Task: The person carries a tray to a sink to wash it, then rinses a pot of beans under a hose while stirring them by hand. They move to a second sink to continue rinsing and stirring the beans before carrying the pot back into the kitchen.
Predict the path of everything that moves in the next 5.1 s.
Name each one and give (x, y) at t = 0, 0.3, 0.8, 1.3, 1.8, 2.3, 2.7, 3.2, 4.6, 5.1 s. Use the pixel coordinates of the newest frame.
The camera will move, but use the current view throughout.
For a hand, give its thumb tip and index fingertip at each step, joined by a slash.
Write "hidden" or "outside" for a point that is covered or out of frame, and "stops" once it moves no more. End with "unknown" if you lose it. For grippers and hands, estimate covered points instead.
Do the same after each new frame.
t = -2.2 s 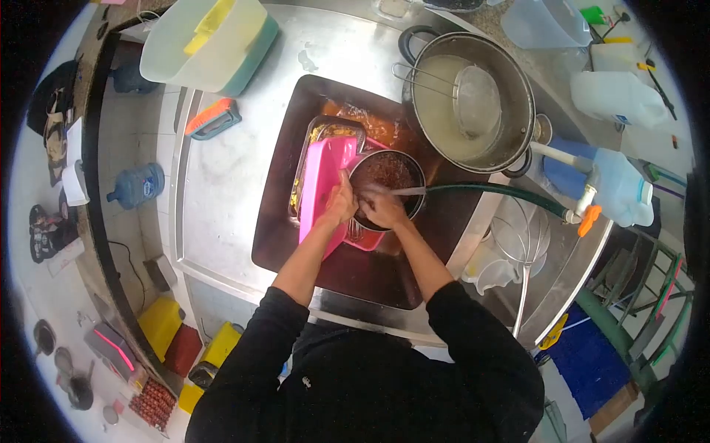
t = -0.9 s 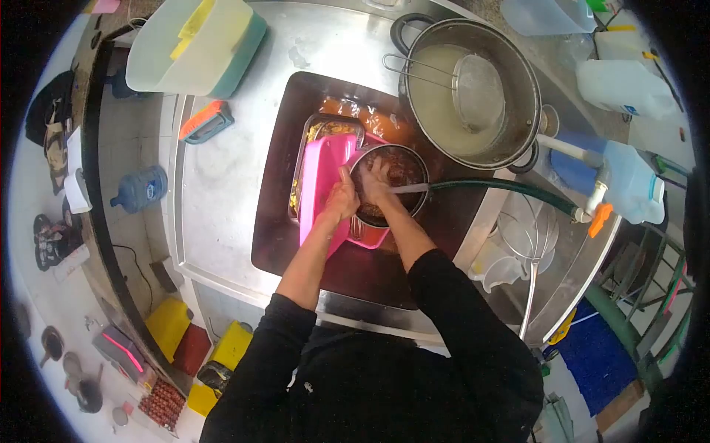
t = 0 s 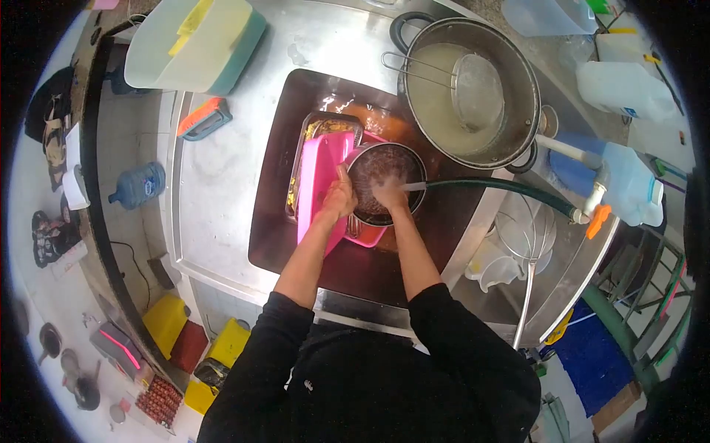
metal pot of beans: (386, 184) (386, 183) (386, 183) (386, 183) (385, 183) (385, 184) (380, 196) (346, 271) (341, 294) (344, 294)
left hand: (350, 188)/(343, 164) (349, 188)/(340, 164) (350, 190)/(338, 159) (349, 189)/(340, 160) (350, 190)/(342, 163) (350, 188)/(341, 164) (339, 197)/(331, 177) (294, 283)/(285, 261) (294, 318)/(285, 293) (298, 316)/(293, 294)
right hand: (373, 179)/(389, 170) (365, 172)/(370, 165) (378, 191)/(388, 171) (374, 156)/(385, 161) (396, 168)/(392, 164) (421, 189)/(435, 186) (410, 212)/(419, 206) (396, 274)/(402, 265) (394, 294)/(405, 263) (395, 296)/(406, 263)

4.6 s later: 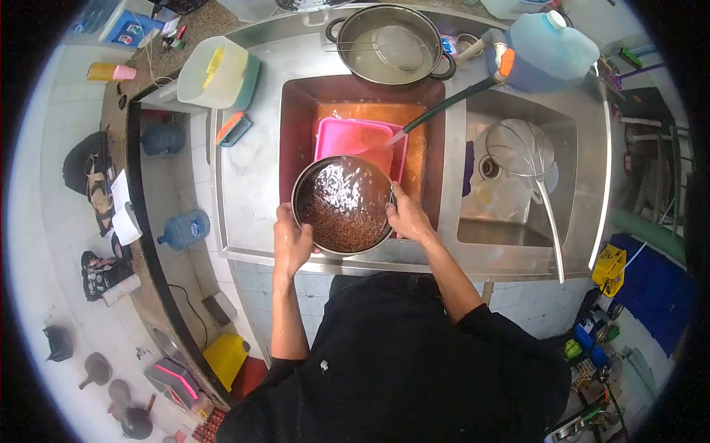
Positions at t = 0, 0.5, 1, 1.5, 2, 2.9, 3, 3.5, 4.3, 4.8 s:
metal pot of beans: (344, 205) (345, 203) (346, 202) (346, 202) (346, 201) (377, 152) (380, 150) (378, 145) stops
left hand: (306, 223)/(297, 203) (307, 217)/(301, 198) (308, 213)/(301, 195) (308, 210)/(301, 192) (310, 206)/(301, 188) (345, 164)/(336, 154) (351, 163)/(341, 154) (352, 157)/(342, 147) stops
right hand: (392, 204)/(397, 182) (394, 206)/(398, 181) (393, 205)/(395, 182) (393, 207)/(390, 183) (393, 206)/(392, 182) (404, 160)/(417, 152) (408, 159)/(420, 149) (368, 133)/(379, 123) (362, 157)/(362, 149) (364, 169)/(377, 145)

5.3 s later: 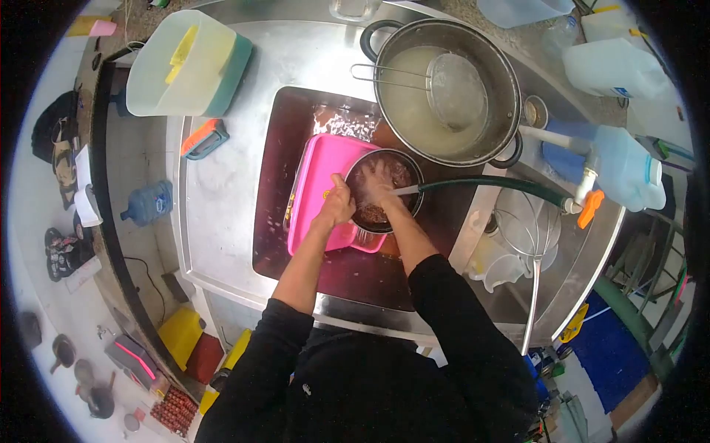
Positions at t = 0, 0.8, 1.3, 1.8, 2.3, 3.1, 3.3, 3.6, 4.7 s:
right hand: (371, 182)/(366, 163) (367, 194)/(386, 169) (361, 193)/(362, 172) (374, 209)/(380, 181) (384, 200)/(386, 160) (373, 196)/(390, 158) (363, 187)/(370, 163) (357, 203)/(361, 189) (407, 203)/(420, 198)

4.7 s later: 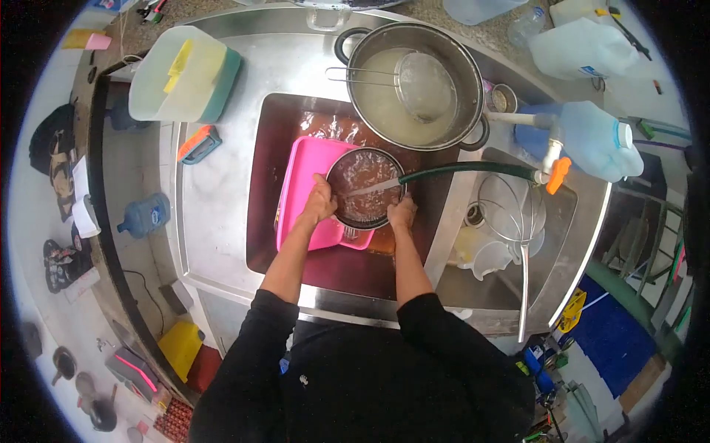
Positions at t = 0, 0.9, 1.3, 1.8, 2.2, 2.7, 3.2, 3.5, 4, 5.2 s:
metal pot of beans: (366, 188) (317, 280) (319, 289) (322, 293) (320, 299) (320, 304) (320, 305) (319, 304) (318, 304) (176, 359)
left hand: (331, 194)/(321, 179) (272, 304)/(261, 280) (276, 316)/(264, 293) (278, 323)/(265, 298) (278, 332)/(266, 304) (281, 337)/(266, 307) (279, 340)/(265, 310) (280, 337)/(262, 307) (276, 338)/(257, 310) (183, 374)/(176, 368)
right hand: (391, 198)/(404, 193) (370, 264)/(374, 246) (374, 275)/(376, 252) (373, 278)/(373, 257) (369, 283)/(370, 258) (367, 290)/(368, 263) (363, 286)/(365, 260) (363, 289)/(364, 263) (359, 293)/(361, 271) (170, 346)/(163, 337)

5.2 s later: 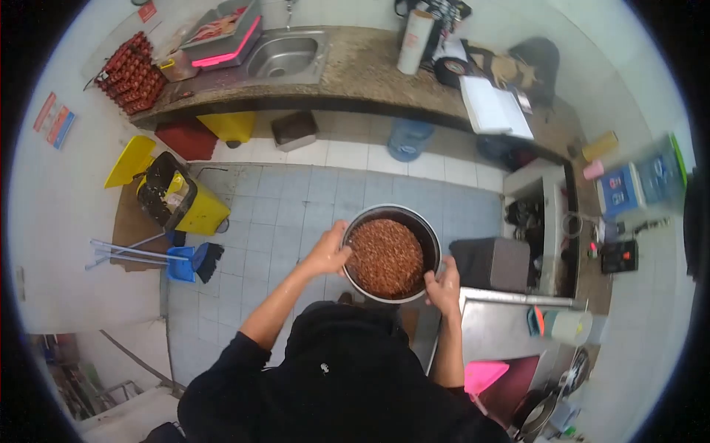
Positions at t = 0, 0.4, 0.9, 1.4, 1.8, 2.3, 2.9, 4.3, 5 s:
metal pot of beans: (390, 254) (349, 82) (341, 40) (345, 32) (343, 32) (334, 22) stops
chrome swivel faucet spout: (288, 19) (288, 19) (295, 19) (306, 14) stops
left hand: (347, 245)/(350, 227) (317, 79)/(317, 71) (301, 16)/(302, 21) outside/(289, 7) outside (317, 23)/(314, 28) stops
right hand: (433, 270)/(439, 258) (377, 84)/(381, 79) (357, 33)/(360, 31) (358, 25)/(361, 25) (356, 26)/(363, 23) (341, 6)/(343, 5) (340, 32)/(340, 34) (341, 41)/(339, 30) (332, 38)/(328, 35)

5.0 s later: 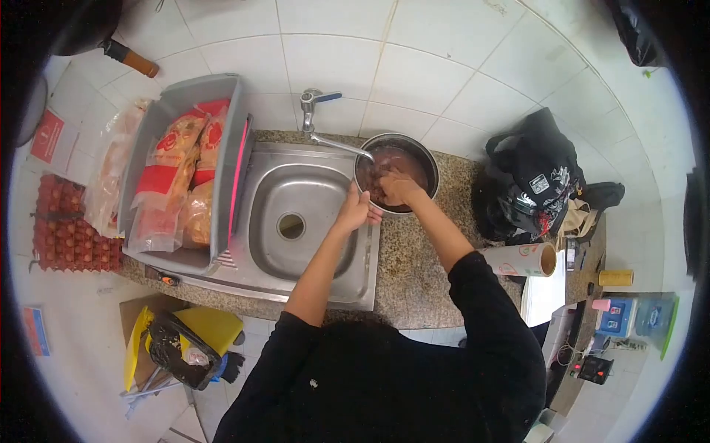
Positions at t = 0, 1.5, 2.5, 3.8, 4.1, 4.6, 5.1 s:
blue and chrome faucet lever: (326, 96) (326, 96) (326, 96) (326, 96) (323, 100) (325, 100) (296, 112)
left hand: (367, 187)/(362, 177) (367, 187)/(362, 176) (366, 190)/(361, 178) (346, 165)/(338, 162) (343, 103)/(325, 84) (343, 113)/(329, 93) (327, 130)/(315, 126)
right hand: (385, 199)/(376, 181) (401, 181)/(403, 178) (386, 154)/(392, 159) (386, 153)/(393, 160) (388, 154)/(395, 160) (388, 154)/(395, 160) (393, 152)/(401, 158)

